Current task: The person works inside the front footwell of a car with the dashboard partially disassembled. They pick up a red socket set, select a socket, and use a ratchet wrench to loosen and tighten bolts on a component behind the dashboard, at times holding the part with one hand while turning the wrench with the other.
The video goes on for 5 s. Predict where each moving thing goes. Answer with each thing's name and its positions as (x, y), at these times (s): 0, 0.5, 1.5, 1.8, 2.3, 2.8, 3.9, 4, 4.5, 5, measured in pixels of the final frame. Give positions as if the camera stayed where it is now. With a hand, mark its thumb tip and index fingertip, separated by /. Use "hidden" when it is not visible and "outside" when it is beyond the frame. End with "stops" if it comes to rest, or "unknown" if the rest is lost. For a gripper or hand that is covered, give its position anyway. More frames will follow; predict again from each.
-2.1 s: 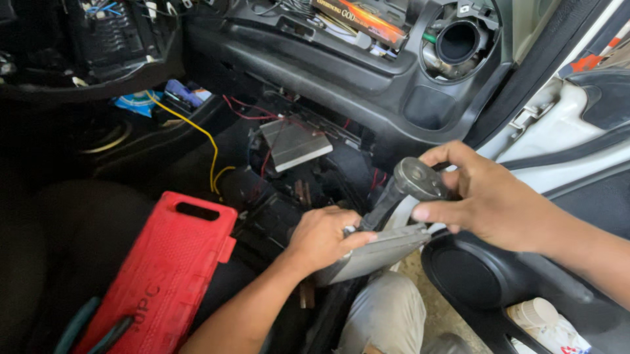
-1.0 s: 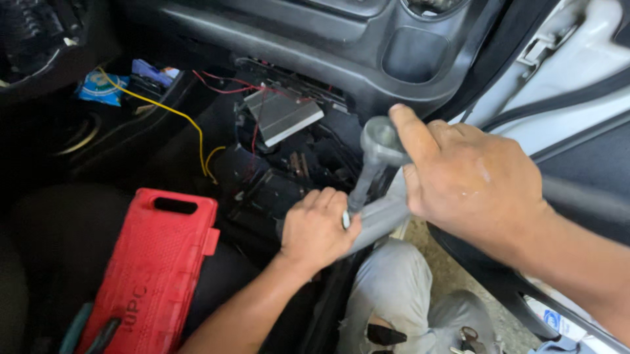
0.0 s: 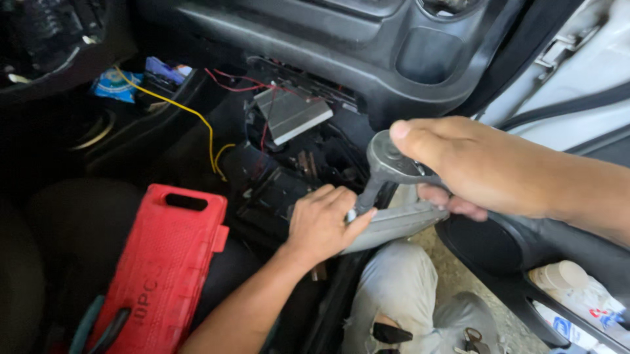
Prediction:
ratchet wrench: (406, 165) (427, 110) hidden hidden hidden hidden hidden hidden hidden hidden
dark socket extension bar: (371, 192) (372, 177) (384, 181) (379, 188) (371, 201) (371, 193) (362, 194) (379, 194) (373, 192) (366, 191)
gray metal heat exchanger core with pipes: (392, 224) (393, 225) (378, 238) (380, 236) (381, 236) (391, 231) (401, 227) (402, 226) (386, 237) (388, 233)
left hand: (373, 212)/(348, 211) (373, 209)/(348, 210) (375, 221)/(354, 210) (375, 220)/(351, 212) (360, 223)/(359, 208) (363, 222)/(344, 213) (367, 223)/(350, 215) (370, 223)/(351, 216) (364, 220)/(352, 209) (361, 219)/(348, 206)
right hand: (392, 152)/(411, 175) (432, 91)/(428, 115) (374, 208)/(393, 167) (380, 211)/(395, 173) (398, 207)/(371, 197) (398, 200)/(365, 172) (386, 163)/(381, 151) (368, 161)/(376, 160) (365, 205)/(376, 166) (383, 191)/(351, 180)

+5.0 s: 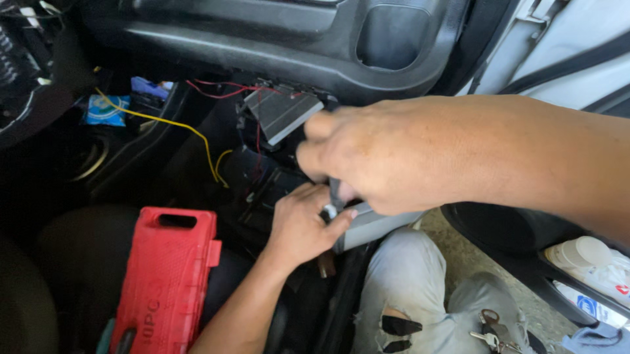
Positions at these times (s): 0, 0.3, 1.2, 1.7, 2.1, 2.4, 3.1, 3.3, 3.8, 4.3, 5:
dark socket extension bar: (335, 191) (335, 180) (343, 192) (340, 197) (338, 201) (339, 201) (341, 203) (343, 200) (347, 194) hidden hidden
left hand: (351, 213)/(337, 201) (354, 216)/(340, 203) (354, 218)/(337, 203) (353, 218)/(341, 203) (347, 222)/(336, 206) (344, 234)/(337, 213) (350, 221)/(340, 212) (353, 218)/(343, 205) stops
right hand: (352, 189)/(318, 181) (344, 189)/(338, 176) (368, 184)/(344, 171) (347, 202)/(328, 162) (355, 197)/(336, 174) (343, 210)/(336, 168) (356, 194)/(344, 164) (370, 201)/(340, 169) (369, 190)/(350, 180) (338, 205)/(345, 165) (338, 199)/(327, 168)

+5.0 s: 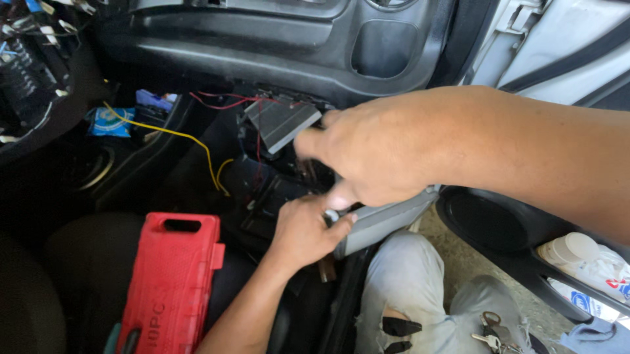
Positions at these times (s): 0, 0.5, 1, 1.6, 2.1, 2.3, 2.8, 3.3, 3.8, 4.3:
dark socket extension bar: hidden (344, 200) (347, 189) (341, 173) (347, 168) (357, 171) (416, 130) hidden hidden hidden
gray metal heat exchanger core with pipes: (384, 218) (385, 217) (369, 229) (366, 236) (366, 235) (365, 232) (369, 219) (379, 211) stops
blue-handled needle-nose pliers: (121, 341) (121, 341) (121, 341) (121, 341) (121, 341) (121, 341) (121, 341) (121, 341) (121, 341) (98, 341)
left hand: (354, 217)/(338, 211) (355, 217)/(345, 208) (357, 217)/(342, 209) (354, 217)/(344, 205) (356, 223)/(344, 211) (358, 219)/(344, 210) (348, 210)/(336, 202) (363, 205)/(352, 195) (370, 202)/(362, 187) (363, 214)/(352, 207)
right hand: (336, 197)/(325, 169) (347, 185)/(366, 169) (336, 123)/(312, 117) (336, 165)/(336, 144) (379, 138)/(332, 146) (396, 149)/(345, 155) (500, 112)/(420, 167) (387, 305)/(388, 290) outside/(302, 343) outside

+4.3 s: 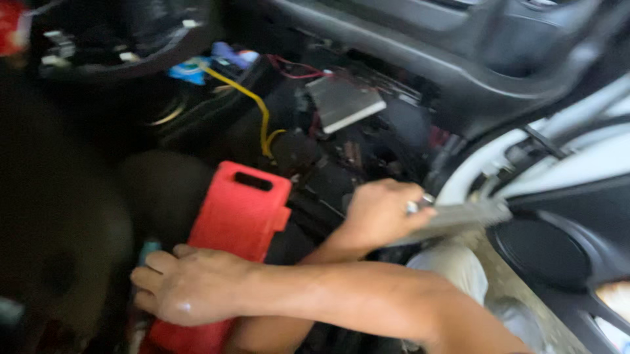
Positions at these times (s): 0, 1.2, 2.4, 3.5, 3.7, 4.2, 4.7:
gray metal heat exchanger core with pipes: (453, 218) (461, 226) (452, 228) (450, 222) (449, 217) (416, 229) (413, 228)
blue-handled needle-nose pliers: (146, 275) (441, 237) (462, 218) (372, 271) (358, 259) (355, 267) (355, 267)
left hand: (432, 216)/(419, 207) (421, 205)/(416, 201) (420, 204)/(414, 189) (419, 207)/(421, 203) (417, 209)/(417, 202) (421, 217)/(415, 202) (412, 184)/(414, 183)
right hand: (156, 308)/(163, 296) (468, 270)/(467, 247) (503, 260)/(492, 235) (384, 294)/(395, 283) (361, 289)/(365, 268) (420, 203)/(422, 197) (420, 209)/(420, 200)

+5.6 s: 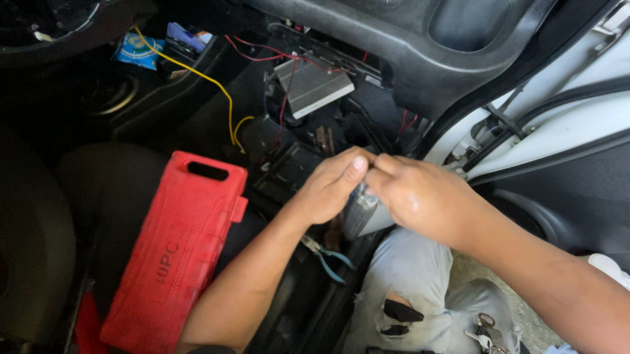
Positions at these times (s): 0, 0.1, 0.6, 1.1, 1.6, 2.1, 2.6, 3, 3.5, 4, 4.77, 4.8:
dark socket extension bar: outside outside outside outside (392, 346) (442, 270) (427, 216) (423, 215) (422, 207) (418, 191) (398, 173) (401, 168)
gray metal heat exchanger core with pipes: (372, 213) (373, 214) (376, 214) (403, 198) (403, 200) (402, 203) (398, 206) (396, 204) (396, 204) (394, 202) stops
left hand: (362, 160)/(376, 169) (361, 160)/(376, 168) (369, 192)/(373, 162) (370, 187)/(371, 171) (364, 181)/(372, 174) (370, 190)/(377, 179) (375, 198)/(384, 184) (372, 195)/(381, 185) (366, 197)/(373, 199) (362, 193)/(372, 181) (367, 191)/(368, 157) (367, 191)/(368, 157)
right hand: (389, 195)/(371, 182) (370, 187)/(372, 177) (374, 187)/(359, 173) (392, 294)/(386, 272) outside (449, 280)/(443, 271) (435, 228)/(430, 217) (430, 227)/(424, 218) (427, 220)/(422, 211) (422, 219)/(416, 185) (408, 190)/(403, 161) (410, 186)/(407, 157)

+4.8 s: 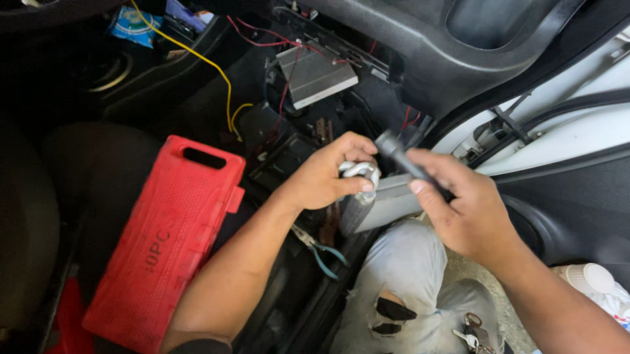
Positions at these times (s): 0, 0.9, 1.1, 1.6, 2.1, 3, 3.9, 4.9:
dark socket extension bar: (411, 167) (413, 170) (404, 173) (360, 160) (366, 159) (372, 169) (374, 154) (375, 155)
gray metal heat exchanger core with pipes: (392, 200) (389, 200) (387, 202) (372, 212) (373, 214) (377, 214) (387, 211) (383, 211)
left hand: (369, 189)/(373, 154) (370, 192)/(374, 170) (373, 192)/(376, 170) (372, 192)/(375, 164) (368, 190)/(381, 168) (374, 194)/(379, 172) (374, 178)/(364, 153) (370, 181)/(364, 159)
right hand: (416, 186)/(414, 156) (418, 189)/(418, 159) (408, 196)/(409, 160) (358, 176)/(363, 141) (363, 173)/(372, 150) (372, 187)/(381, 155) (369, 175)/(376, 143) (369, 171)/(381, 152)

